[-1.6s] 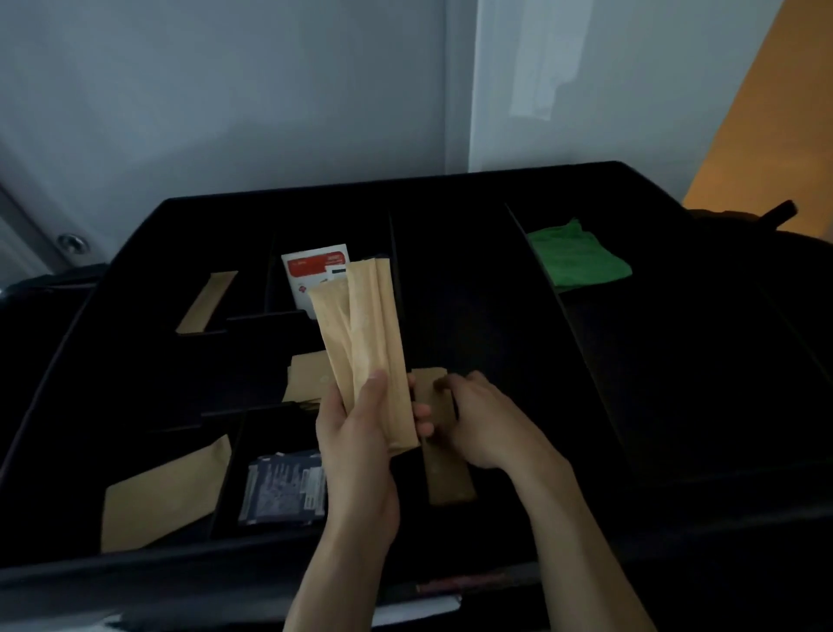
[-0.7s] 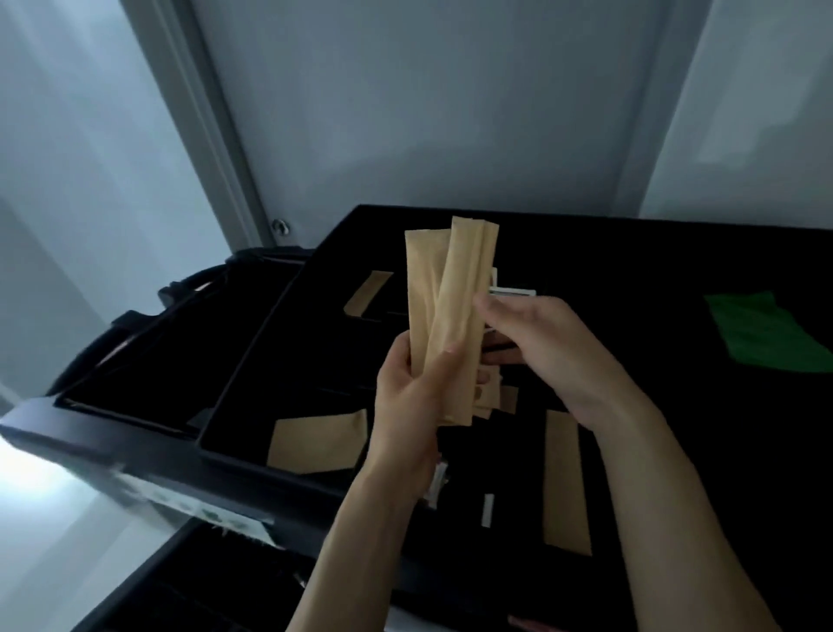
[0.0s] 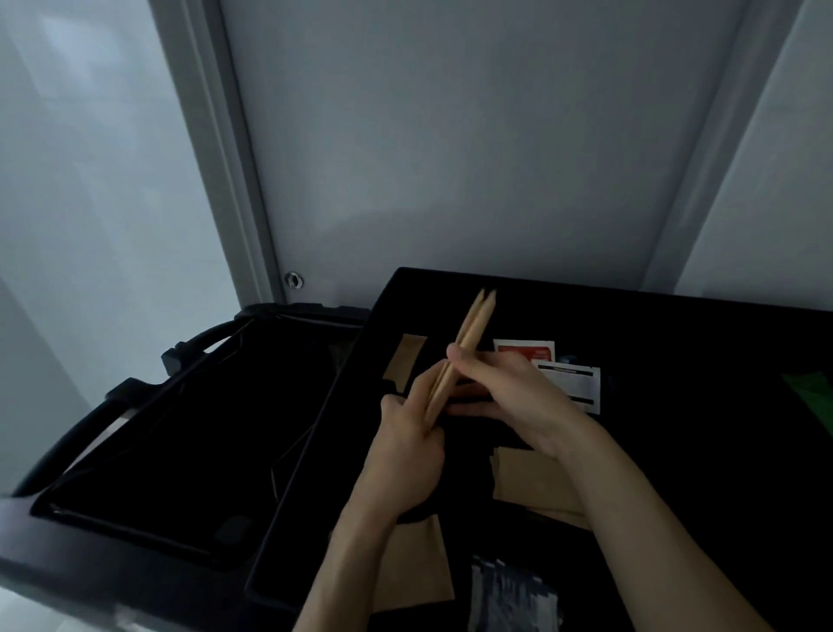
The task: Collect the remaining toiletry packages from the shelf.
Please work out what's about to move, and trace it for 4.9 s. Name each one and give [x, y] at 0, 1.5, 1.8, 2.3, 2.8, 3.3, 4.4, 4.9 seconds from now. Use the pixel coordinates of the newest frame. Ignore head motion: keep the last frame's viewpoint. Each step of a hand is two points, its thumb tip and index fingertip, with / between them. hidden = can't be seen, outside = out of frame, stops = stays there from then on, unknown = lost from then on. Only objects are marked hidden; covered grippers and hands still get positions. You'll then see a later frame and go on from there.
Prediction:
bundle of long narrow kraft paper packets: [458, 358] [418, 379] [419, 356] [434, 303] [403, 346] [402, 350] [413, 415] hidden
left hand: [434, 422]/[454, 354] [428, 391]/[443, 382] [434, 381]/[434, 364] [408, 346]/[413, 344] [405, 377]/[405, 369] [406, 377]/[406, 374] outside unknown
right hand: [446, 349]/[436, 373] [421, 373]/[422, 373] [419, 353]/[425, 351] [434, 304]/[434, 312] [406, 350]/[419, 344] [414, 349]/[415, 360] [60, 526]/[5, 543] outside

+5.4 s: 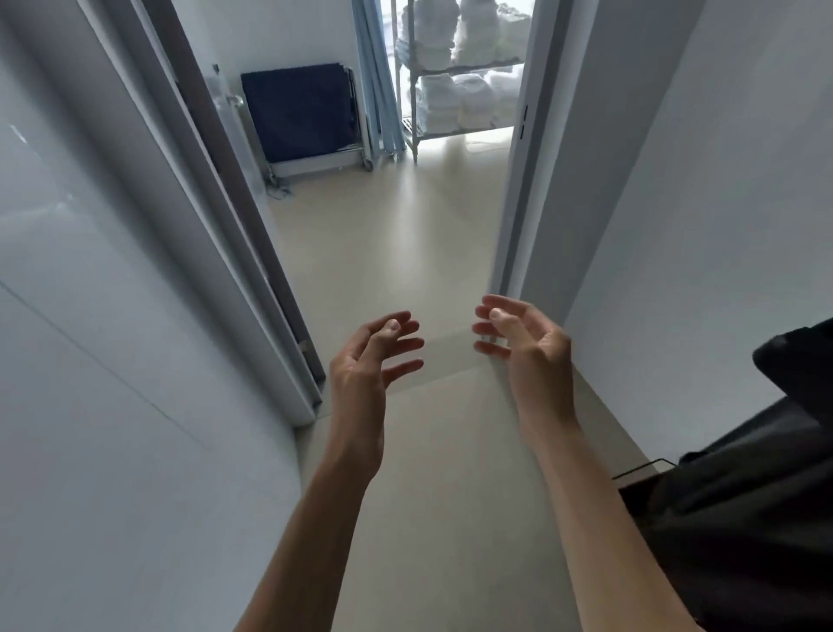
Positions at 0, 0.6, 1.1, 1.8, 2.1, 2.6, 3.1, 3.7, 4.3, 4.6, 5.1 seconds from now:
left hand: [389, 333]/[411, 317] [368, 181]/[381, 184] [339, 117]/[351, 119] [397, 48]/[406, 52] [414, 24]/[421, 27] [431, 27]/[437, 26] [469, 13]/[473, 13] [519, 8]/[524, 9] [567, 17]/[569, 19] [580, 31]/[580, 34] [587, 74]/[586, 74]
right hand: [501, 314]/[487, 303] [432, 197]/[424, 193] [380, 114]/[376, 111] [428, 55]/[424, 52] [446, 32]/[441, 29] [455, 29]/[451, 28] [483, 20]/[481, 18] [536, 15]/[534, 15] [569, 24]/[570, 24] [580, 37]/[581, 36] [576, 75]/[576, 75]

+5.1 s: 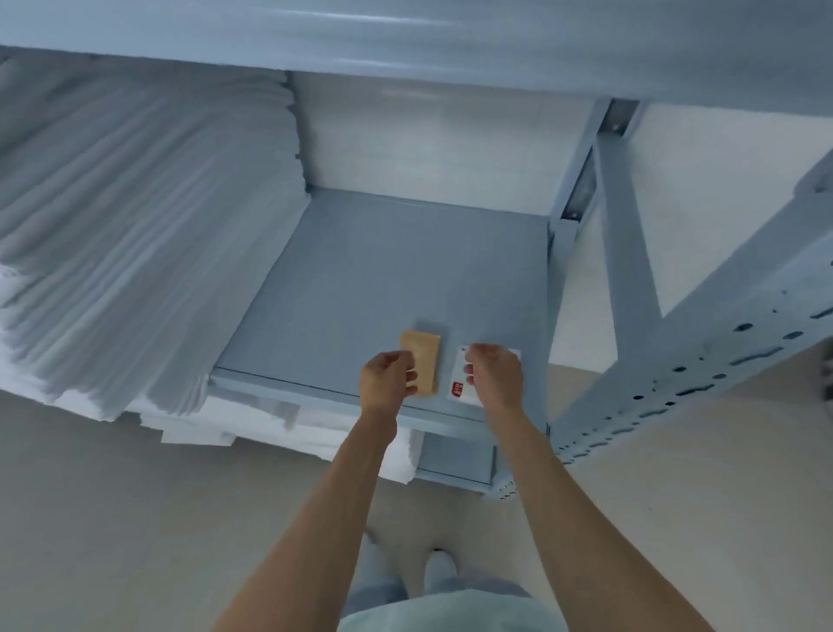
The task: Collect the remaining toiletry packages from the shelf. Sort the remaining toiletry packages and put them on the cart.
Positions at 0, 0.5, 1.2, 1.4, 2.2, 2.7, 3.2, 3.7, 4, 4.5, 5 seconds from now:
stack of kraft Glow Up packets: [420, 361] [417, 361] [431, 356] [423, 357] [532, 434] outside outside outside outside outside outside
stack of white and red coffee sachets: [479, 375] [483, 374] [469, 378] [467, 377] [595, 500] outside outside outside outside outside outside
left hand: [406, 363]/[413, 360] [421, 368]/[392, 361] [418, 376]/[417, 369] [416, 382]/[413, 370] [543, 463]/[549, 447] outside outside outside outside outside outside
right hand: [472, 353]/[464, 359] [477, 367]/[516, 369] [456, 377]/[482, 380] [450, 372]/[476, 374] [587, 493]/[598, 490] outside outside outside outside outside outside

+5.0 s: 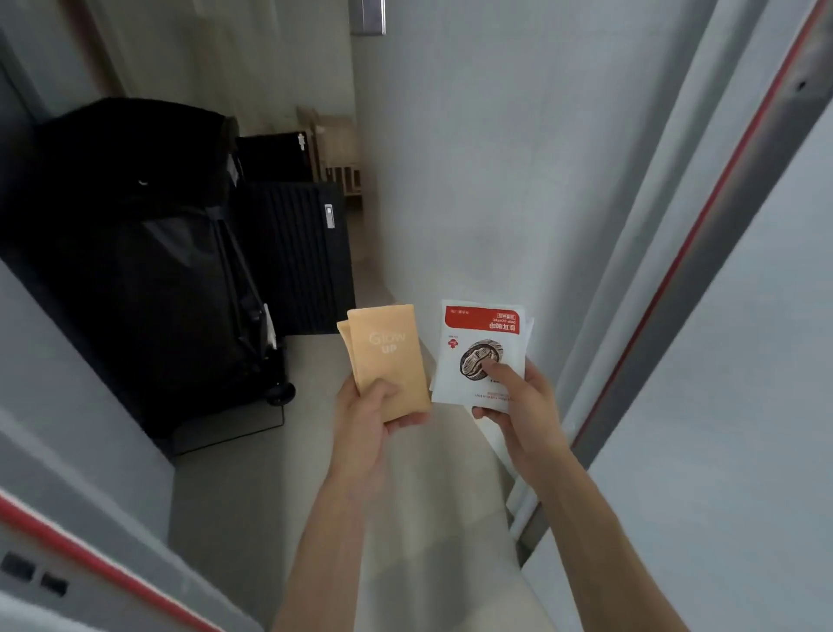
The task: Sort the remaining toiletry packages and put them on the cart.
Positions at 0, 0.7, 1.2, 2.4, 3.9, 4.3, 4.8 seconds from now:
stack of kraft Glow Up packets: [387, 362] [357, 203] [355, 171] [290, 129] [216, 114] [167, 111] [121, 121]
stack of white and red coffee sachets: [480, 356] [400, 184] [384, 168] [296, 127] [214, 108] [173, 104] [119, 118]
left hand: [393, 387]/[400, 364] [366, 212]/[363, 206] [361, 171]/[359, 171] [294, 129]/[293, 129] [220, 113]/[214, 115] [175, 111]/[165, 110] [130, 121]/[118, 123]
right hand: [481, 367]/[476, 356] [402, 188]/[399, 184] [385, 171]/[383, 168] [299, 127]/[295, 128] [214, 110]/[214, 109] [172, 100]/[169, 102] [119, 115]/[115, 114]

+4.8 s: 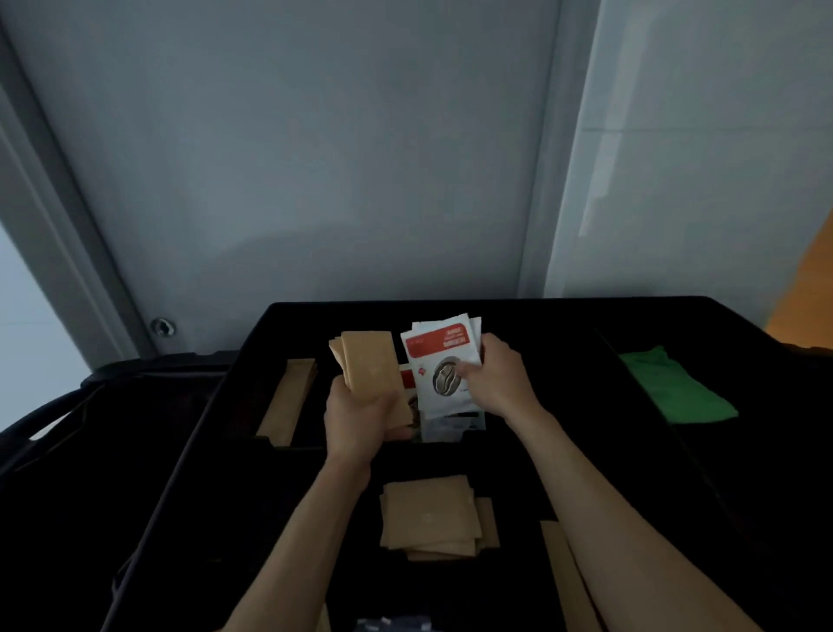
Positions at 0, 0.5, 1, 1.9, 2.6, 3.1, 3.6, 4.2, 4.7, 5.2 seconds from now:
stack of kraft Glow Up packets: [374, 379] [386, 388] [387, 389] [385, 390] [356, 397] [306, 426] [363, 486] outside outside outside
stack of white and red coffee sachets: [442, 367] [430, 401] [425, 401] [423, 395] [408, 406] [399, 400] [419, 385] stops
left hand: [396, 392]/[378, 377] [405, 402]/[385, 384] [404, 402]/[385, 387] [403, 407]/[382, 389] [380, 409]/[363, 395] [334, 432]/[321, 414] [382, 496]/[395, 464] [273, 617]/[275, 574] outside/[109, 578] outside/[263, 629]
right hand: [455, 362]/[461, 355] [426, 405]/[452, 375] [426, 409]/[441, 374] [422, 398]/[432, 395] [425, 417]/[428, 421] [383, 413]/[399, 377] [373, 437]/[370, 423] [315, 566]/[312, 528] [265, 588]/[242, 600] outside

